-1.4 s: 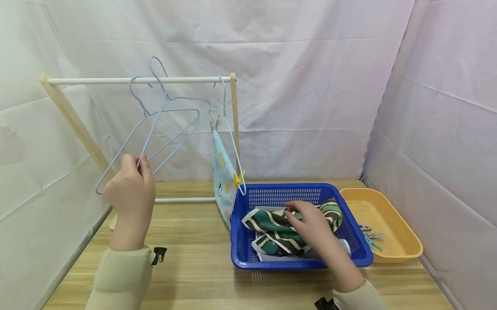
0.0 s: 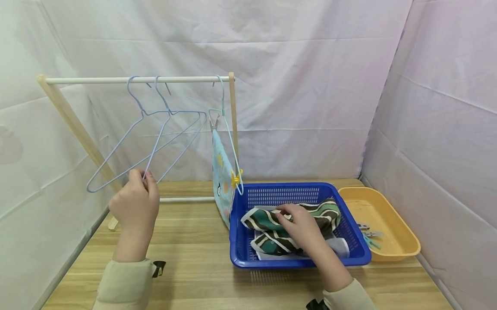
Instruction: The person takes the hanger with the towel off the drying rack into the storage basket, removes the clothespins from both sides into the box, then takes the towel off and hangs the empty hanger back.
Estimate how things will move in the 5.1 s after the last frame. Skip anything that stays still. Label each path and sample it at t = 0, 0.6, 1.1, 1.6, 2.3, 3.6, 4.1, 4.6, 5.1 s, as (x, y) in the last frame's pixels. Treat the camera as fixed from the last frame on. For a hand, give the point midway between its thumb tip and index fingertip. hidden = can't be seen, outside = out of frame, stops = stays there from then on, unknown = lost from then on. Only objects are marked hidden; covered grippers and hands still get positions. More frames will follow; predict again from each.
grey clothespin: (214, 123) (214, 123) (214, 123) (214, 123) (214, 123) (213, 124) (213, 124) (223, 123) (236, 126)
yellow clothespin: (236, 178) (236, 178) (236, 178) (236, 178) (236, 178) (235, 180) (217, 179) (207, 179) (204, 178)
left hand: (141, 176) (133, 175) (125, 175) (137, 177) (203, 183) (240, 194) (220, 191) (208, 189) (198, 187)
right hand: (275, 214) (276, 213) (279, 211) (282, 208) (292, 209) (293, 216) (292, 219) (290, 220) (286, 218)

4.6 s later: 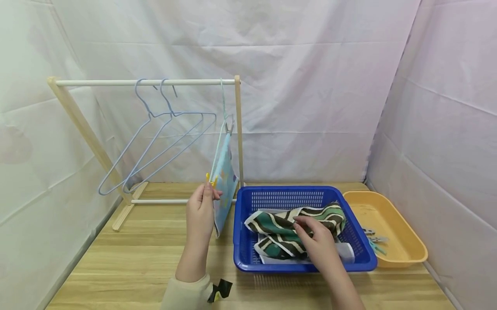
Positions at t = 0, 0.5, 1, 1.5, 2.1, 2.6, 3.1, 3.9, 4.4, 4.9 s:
mint green wire hanger: (221, 135) (223, 135) (213, 129) (201, 121) (190, 128) (180, 138) (167, 142) (149, 145) (159, 145) (193, 146)
light blue polka-dot towel: (224, 182) (226, 183) (223, 178) (213, 174) (211, 180) (207, 189) (201, 192) (194, 197) (202, 195) (221, 194)
grey clothespin: (228, 126) (241, 128) (232, 122) (224, 112) (223, 114) (229, 125) (224, 124) (216, 123) (229, 121) (258, 129)
yellow clothespin: (211, 181) (208, 180) (202, 174) (187, 175) (172, 185) (163, 198) (150, 206) (130, 218) (136, 218) (160, 213)
left hand: (212, 191) (202, 189) (194, 184) (178, 187) (157, 200) (137, 212) (120, 222) (91, 240) (97, 239) (128, 227)
right hand: (294, 223) (290, 222) (284, 219) (283, 214) (285, 216) (286, 218) (286, 219) (309, 213) stops

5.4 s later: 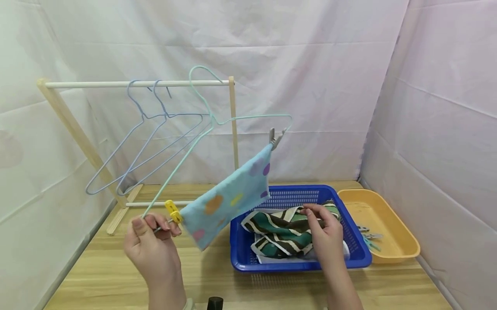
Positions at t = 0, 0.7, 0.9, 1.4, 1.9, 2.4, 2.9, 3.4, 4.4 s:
mint green wire hanger: (217, 144) (258, 161) (263, 164) (276, 167) (289, 169) (286, 173) (284, 175) (287, 179) (288, 179)
light blue polka-dot towel: (229, 197) (247, 210) (249, 213) (255, 216) (265, 218) (263, 222) stops
grey clothespin: (275, 139) (308, 166) (314, 171) (324, 180) (337, 187) (335, 196) (335, 198) stops
yellow clothespin: (173, 212) (198, 214) (202, 214) (209, 211) (217, 205) (215, 206) (214, 209) stops
left hand: (143, 223) (168, 218) (172, 218) (182, 211) (191, 205) (192, 202) (193, 206) (203, 204) (207, 204)
right hand: (307, 209) (318, 203) (327, 196) (336, 182) (338, 187) (338, 196) (339, 199) (337, 201) (343, 206)

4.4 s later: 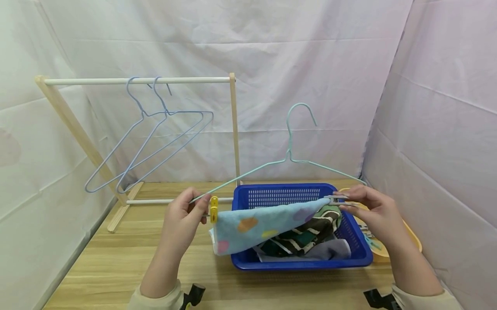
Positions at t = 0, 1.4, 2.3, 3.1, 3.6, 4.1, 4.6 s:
mint green wire hanger: (289, 178) (275, 164) (276, 143) (290, 138) (296, 140) (295, 144) (296, 147)
light blue polka-dot towel: (265, 225) (262, 217) (266, 194) (282, 193) (290, 201) stops
grey clothespin: (338, 199) (358, 202) (376, 211) (378, 212) (378, 223) (382, 229) (382, 234)
yellow clothespin: (214, 209) (210, 202) (215, 187) (225, 186) (229, 189) (230, 192) (229, 194)
left hand: (207, 203) (201, 196) (205, 184) (213, 183) (218, 185) (219, 187) (219, 189)
right hand: (344, 206) (368, 206) (383, 212) (380, 213) (380, 220) (382, 226) (385, 233)

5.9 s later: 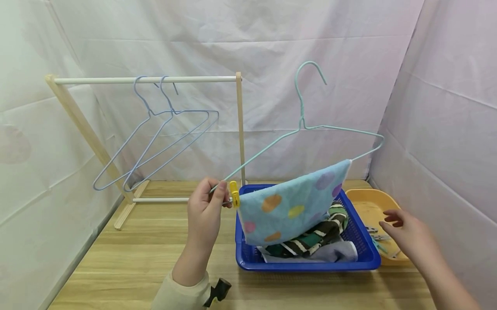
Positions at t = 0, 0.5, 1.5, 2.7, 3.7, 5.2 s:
mint green wire hanger: (303, 148) (306, 150) (305, 151) (309, 154) (310, 153) (322, 161)
light blue polka-dot towel: (293, 206) (294, 208) (295, 209) (294, 207) (295, 201) (313, 208)
yellow clothespin: (235, 194) (235, 194) (236, 196) (239, 198) (240, 197) (247, 200)
left hand: (224, 188) (225, 189) (226, 191) (229, 191) (231, 191) (239, 192)
right hand: (383, 219) (372, 212) (338, 216) (295, 211) (270, 210) (245, 196)

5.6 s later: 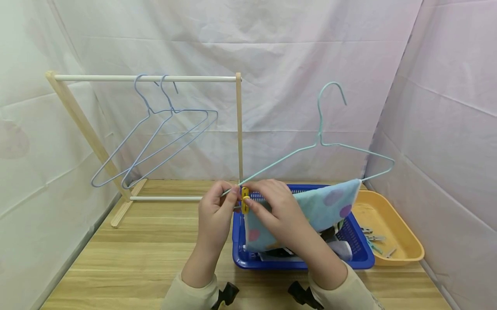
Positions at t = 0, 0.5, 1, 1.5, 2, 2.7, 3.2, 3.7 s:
mint green wire hanger: (320, 163) (319, 163) (320, 164) (320, 164) (318, 164) (308, 161) stops
light blue polka-dot towel: (310, 208) (309, 209) (310, 209) (311, 209) (314, 209) (286, 220) (289, 220) (292, 219)
yellow clothespin: (245, 200) (247, 200) (249, 201) (251, 200) (254, 199) (262, 198) (275, 198) (285, 200)
right hand: (242, 195) (245, 196) (250, 197) (255, 195) (260, 194) (270, 193) (283, 194) (294, 194)

